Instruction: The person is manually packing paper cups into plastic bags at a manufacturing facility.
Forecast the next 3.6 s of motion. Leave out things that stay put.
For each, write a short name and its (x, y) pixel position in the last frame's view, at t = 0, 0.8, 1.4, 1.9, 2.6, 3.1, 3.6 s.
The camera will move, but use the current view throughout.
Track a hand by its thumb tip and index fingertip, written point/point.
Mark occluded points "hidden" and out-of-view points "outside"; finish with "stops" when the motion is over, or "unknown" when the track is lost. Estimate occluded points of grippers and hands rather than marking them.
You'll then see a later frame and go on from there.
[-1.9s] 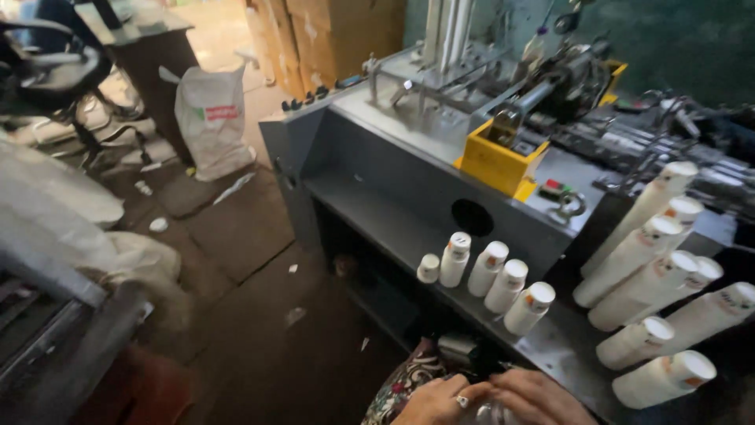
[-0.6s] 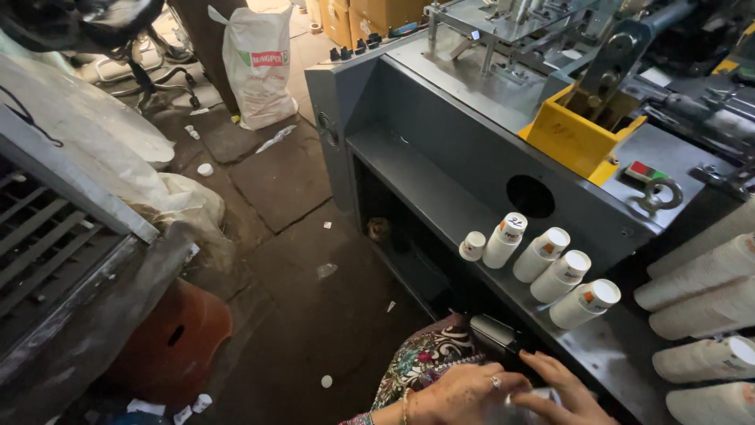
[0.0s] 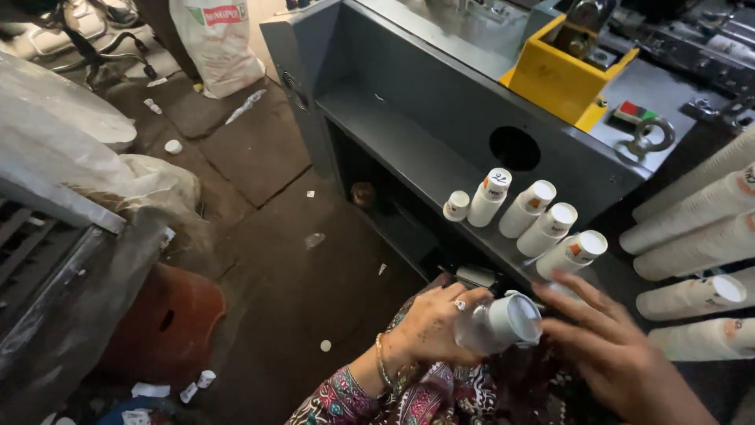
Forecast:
clear water bottle with grey cap: (495, 325) (459, 295) (382, 101) (352, 20) (349, 30) stops
left hand: (477, 357)/(489, 296) (454, 326)/(462, 272) (401, 137)/(383, 104) (366, 41)/(330, 28) (440, 281)/(457, 278) (480, 358)/(476, 344) (453, 378)/(452, 363)
right hand: (548, 333)/(549, 308) (501, 300)/(498, 286) unknown

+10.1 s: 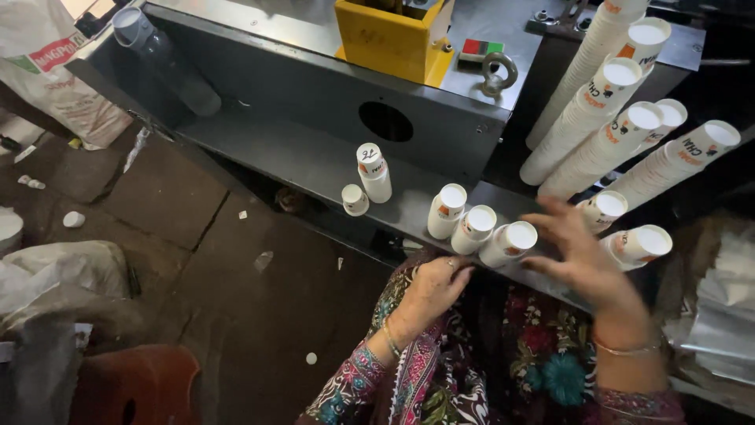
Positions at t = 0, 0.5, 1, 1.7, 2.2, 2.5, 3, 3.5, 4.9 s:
short stack of paper cups: (507, 244) (517, 285) (550, 304) (561, 307) (575, 311) (570, 312) (592, 316) (588, 321) (614, 326)
left hand: (473, 273)/(473, 263) (515, 309)/(503, 278) (527, 325)/(514, 292) (527, 326)/(528, 286) (531, 331)/(527, 283) (522, 333)/(528, 289) (531, 336)/(525, 288) (527, 337)/(529, 293) (525, 332)/(525, 288)
right hand: (525, 261)/(528, 221) (525, 316)/(528, 283) (558, 322)/(557, 286) (572, 320)/(571, 289) (573, 328)/(588, 292) (571, 326)/(581, 292) (578, 331)/(595, 291) (572, 341)/(583, 296) (587, 340)/(609, 301)

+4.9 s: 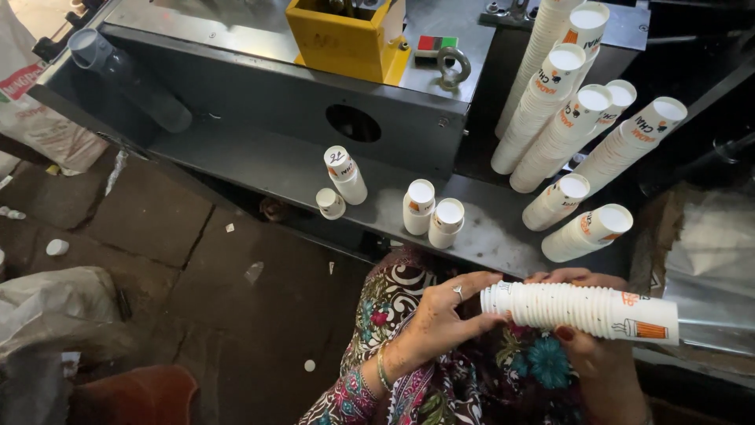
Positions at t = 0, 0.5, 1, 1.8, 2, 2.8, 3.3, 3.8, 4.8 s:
short stack of paper cups: (578, 311) (579, 306) (481, 244) (471, 246) stops
medium stack of paper cups: (586, 233) (586, 233) (586, 233) (586, 233) (537, 255) (507, 264) (508, 262) (506, 262) (503, 220)
short stack of paper cups: (556, 202) (556, 202) (556, 202) (556, 202) (556, 202) (556, 202) (556, 202) (556, 202) (550, 262)
left hand: (499, 323)/(498, 279) (504, 326)/(496, 277) (452, 319)/(445, 311) (440, 318)/(430, 317) (472, 306)/(471, 302) (515, 281)/(512, 289) (516, 275)/(519, 285) (506, 280)/(506, 300) (538, 291)/(526, 261)
right hand: (557, 326)/(578, 285) (557, 319)/(576, 280) (474, 265)/(481, 237) (575, 256)/(603, 227) (531, 280)/(540, 254) (533, 282)/(539, 237) (526, 272)/(535, 237) (565, 274)/(577, 235) (562, 284)/(549, 246)

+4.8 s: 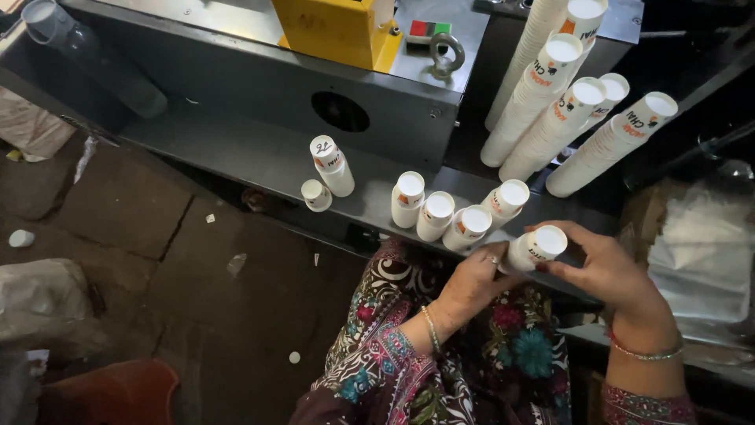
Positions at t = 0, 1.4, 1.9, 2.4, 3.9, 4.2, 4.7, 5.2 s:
short stack of paper cups: (534, 249) (500, 248) (497, 249) (521, 180) stops
small stack of a few paper cups: hidden hidden (516, 249) (556, 250) (560, 234) stops
long stack of paper cups: hidden hidden hidden hidden hidden (502, 266) (569, 234) (547, 238)
left hand: (521, 278)/(510, 248) (498, 265)/(495, 272) (500, 267)/(496, 276) (474, 293)/(463, 294) (532, 237)/(525, 236) (433, 219)/(493, 211) (469, 285)/(465, 258) (482, 268)/(476, 240)
right hand: (545, 271)/(534, 233) (510, 263)/(519, 227) (520, 267)/(533, 229) (549, 256)/(570, 235) unknown

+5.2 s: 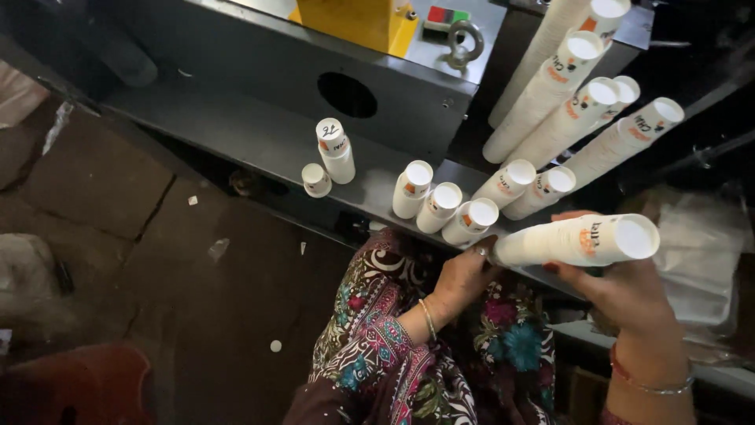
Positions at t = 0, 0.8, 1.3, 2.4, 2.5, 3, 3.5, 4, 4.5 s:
small stack of a few paper cups: (582, 238) (582, 238) (582, 238) (582, 238) (582, 238) (578, 238) (574, 239) (571, 240) (704, 134)
long stack of paper cups: (574, 241) (572, 229) (562, 224) (525, 243) (516, 240) (522, 236) (522, 234) (506, 231) (502, 200)
left hand: (501, 267)/(496, 239) (500, 252)/(496, 258) (502, 252)/(501, 267) (486, 275)/(484, 272) (478, 275)/(477, 270) (496, 254)/(490, 263) (503, 251)/(500, 261) (492, 262)/(488, 261) (509, 243)/(511, 245)
right hand: (551, 268)/(562, 227) (524, 251)/(539, 226) (519, 253)/(530, 229) (497, 265)/(509, 248) (491, 263)/(506, 243) (523, 257)/(542, 220) (519, 249)/(543, 217) (565, 244)/(596, 228) (643, 153)/(699, 126)

